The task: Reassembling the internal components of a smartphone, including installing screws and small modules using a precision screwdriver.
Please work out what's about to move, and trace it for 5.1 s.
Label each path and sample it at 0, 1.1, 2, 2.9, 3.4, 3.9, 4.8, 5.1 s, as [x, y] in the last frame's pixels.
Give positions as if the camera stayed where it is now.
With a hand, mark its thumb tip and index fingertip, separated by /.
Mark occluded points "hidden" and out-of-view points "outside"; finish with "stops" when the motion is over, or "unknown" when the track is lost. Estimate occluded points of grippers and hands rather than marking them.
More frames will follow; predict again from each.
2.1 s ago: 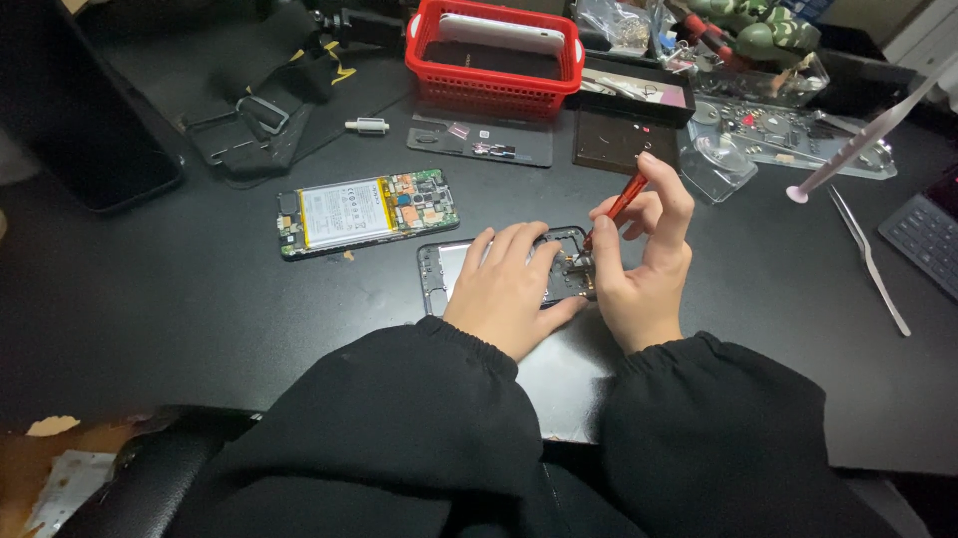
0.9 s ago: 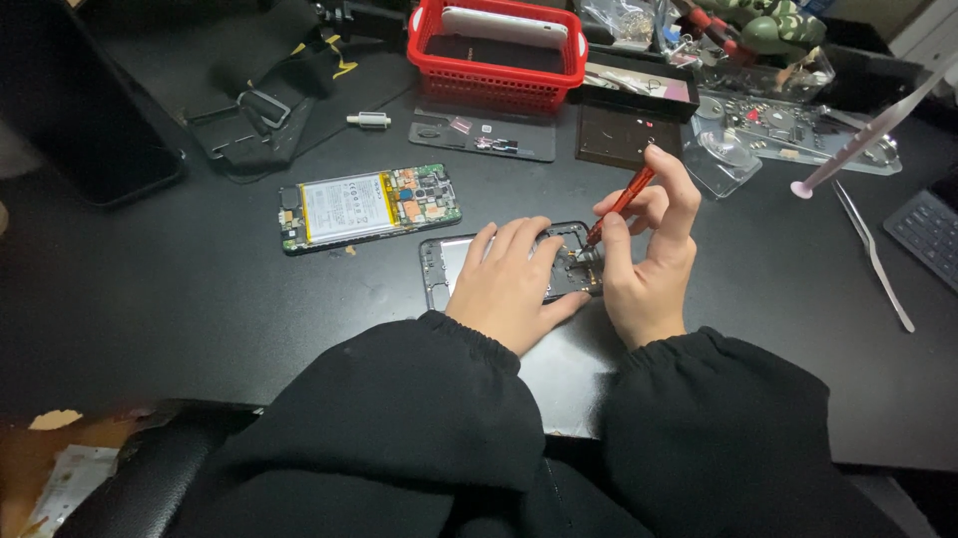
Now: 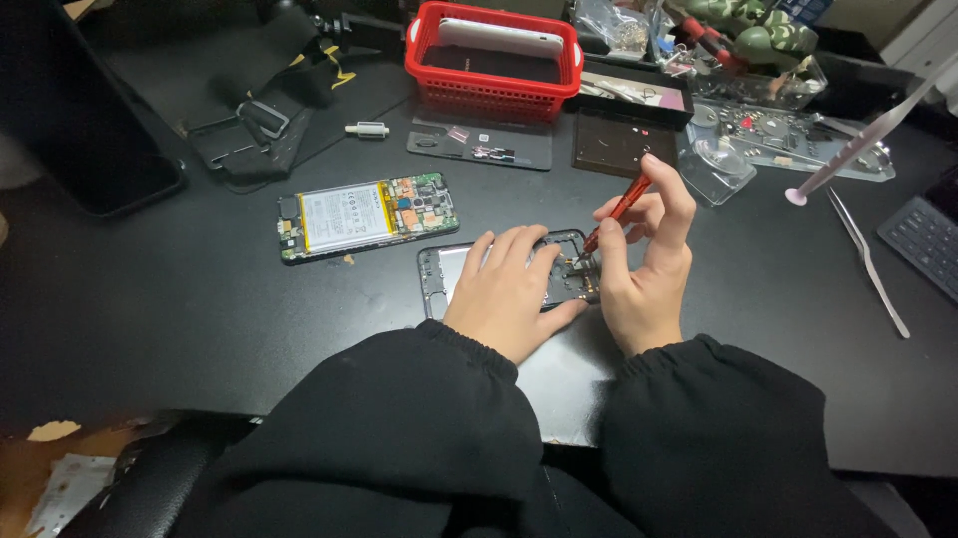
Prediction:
red precision screwdriver: [620, 208] [708, 167] [673, 154] [692, 177] [693, 178] [693, 180] [696, 187] [696, 188]
black phone midframe with silver panel: [507, 278] [509, 280] [505, 278] [539, 284] stops
small metal bracket: [425, 140] [425, 140] [425, 140] [425, 140] [425, 140] hidden hidden [594, 259]
left hand: [576, 307]/[554, 251] [584, 302]/[556, 256] [589, 302]/[561, 251] [506, 183]/[493, 189] [414, 111]/[414, 114] [419, 141]/[414, 145] [558, 240]/[585, 253] [559, 244]/[588, 254]
right hand: [608, 222]/[652, 159] [707, 157]/[701, 152] [682, 144]/[673, 138] [708, 170]/[696, 164] [707, 171]/[694, 166] [706, 171]/[696, 167] [711, 178]/[699, 175] [712, 178]/[699, 175]

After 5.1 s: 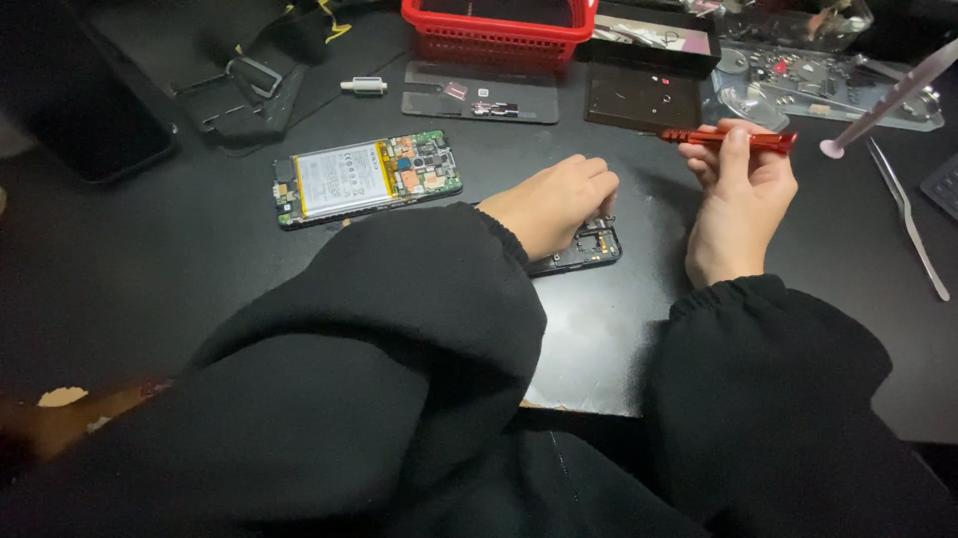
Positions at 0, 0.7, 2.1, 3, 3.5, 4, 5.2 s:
black phone midframe with silver panel: [551, 257] [526, 245] [524, 240] [519, 243] stops
left hand: [569, 205]/[600, 216] [582, 216]/[598, 216] [582, 213]/[593, 218] [599, 230]/[589, 203] [609, 219]/[591, 214] [593, 196]/[587, 212] [606, 237]/[599, 204]

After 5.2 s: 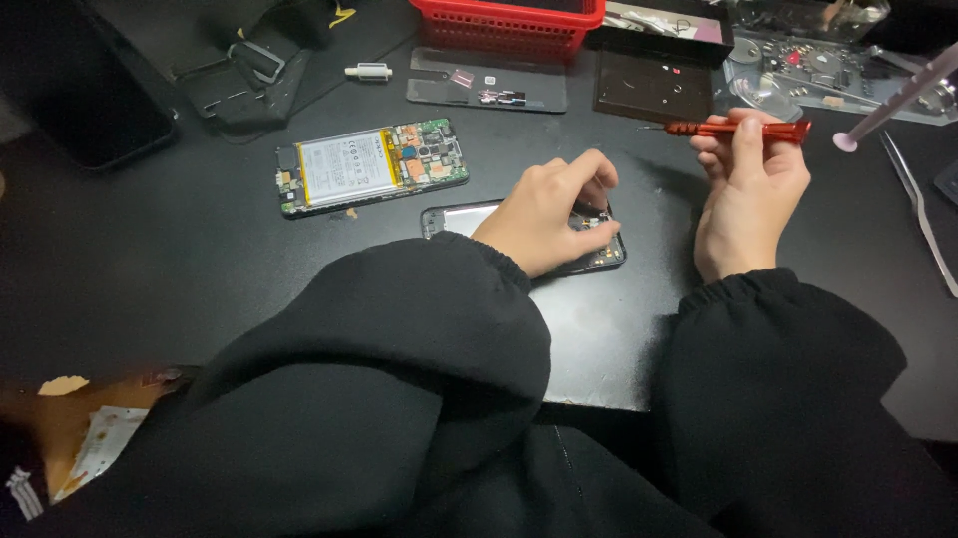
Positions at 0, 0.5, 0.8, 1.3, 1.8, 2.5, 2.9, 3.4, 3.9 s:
red precision screwdriver: [729, 130] [732, 130] [738, 133] [739, 132] [744, 136] [751, 139] [744, 140] [722, 139] [690, 144]
black phone midframe with silver panel: [524, 239] [524, 237] [524, 238] [522, 235] [522, 237] [600, 268] [595, 257] [584, 256] [585, 254]
left hand: [615, 229]/[609, 195] [614, 226]/[615, 193] [617, 231]/[616, 228] [612, 229]/[594, 238] [601, 235]/[601, 234] [576, 216]/[589, 230] [550, 199]/[567, 204] [575, 201]/[580, 185] [574, 196]/[582, 174]
right hand: [754, 117]/[737, 115] [759, 117]/[741, 115] [764, 121]/[747, 117] [766, 120]/[746, 115] [774, 126]/[756, 121] [779, 130]/[760, 126] [772, 132]/[754, 126] [751, 131]/[754, 117] [714, 131]/[728, 122]

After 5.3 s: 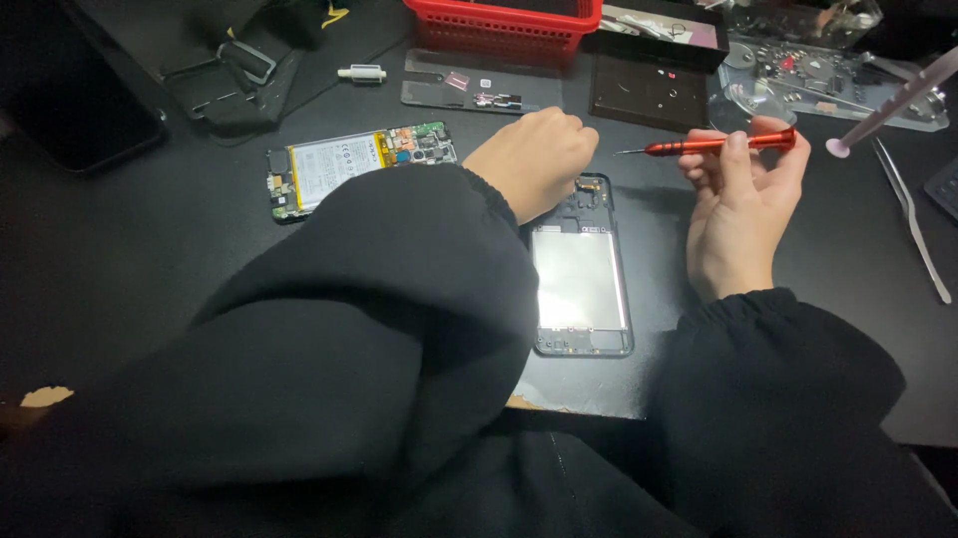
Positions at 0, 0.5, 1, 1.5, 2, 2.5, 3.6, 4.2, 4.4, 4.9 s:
red precision screwdriver: [711, 145] [707, 145] [678, 152] [671, 151] stops
left hand: [548, 160]/[557, 170] [553, 167]/[567, 182] [546, 162]/[553, 184] [562, 178]/[558, 173] stops
right hand: [737, 135]/[753, 127] [731, 134]/[750, 128] [700, 138]/[718, 127] [693, 136]/[716, 115] [687, 139]/[710, 117] [689, 139]/[711, 121] [687, 142]/[709, 124] [685, 139]/[709, 116] [687, 139]/[711, 117] [689, 140]/[712, 125]

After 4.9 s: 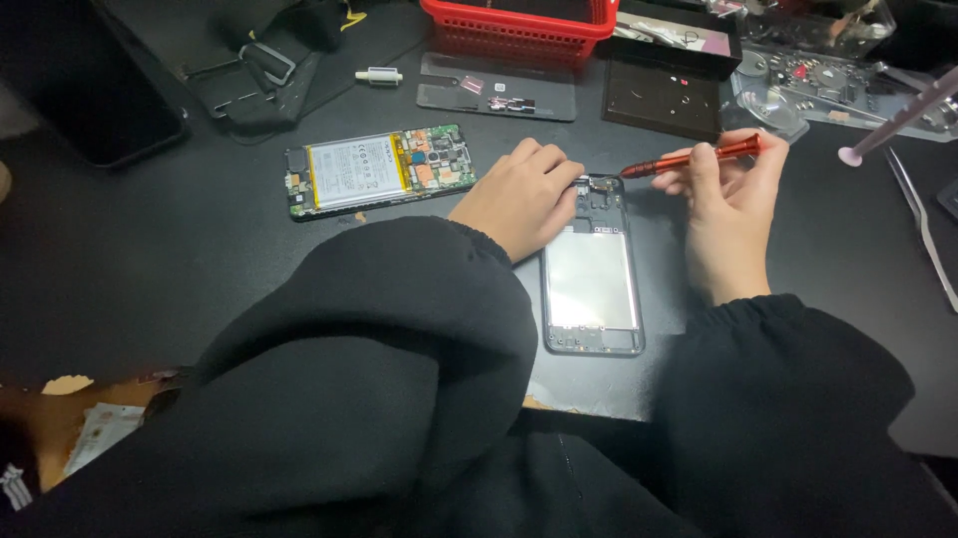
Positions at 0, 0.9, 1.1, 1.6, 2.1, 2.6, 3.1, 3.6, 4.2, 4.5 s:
red precision screwdriver: [683, 160] [676, 166] [677, 166] [691, 164] [683, 159] [682, 160] [680, 160] [677, 150] [633, 115] [623, 110]
left hand: [573, 188]/[575, 177] [576, 191]/[580, 182] [573, 195]/[584, 185] [576, 200]/[591, 179] [576, 200]/[589, 176] [576, 201]/[587, 175] [576, 200]/[592, 177] [576, 201]/[591, 167] [574, 201]/[568, 197] [575, 200]/[566, 198]
right hand: [703, 146]/[726, 132] [697, 148]/[721, 140] [696, 149]/[720, 139] [714, 144]/[732, 153] [704, 141]/[730, 150] [703, 141]/[726, 150] [703, 143]/[724, 148] [690, 135]/[714, 120] [632, 103]/[671, 75] [624, 114]/[651, 51]

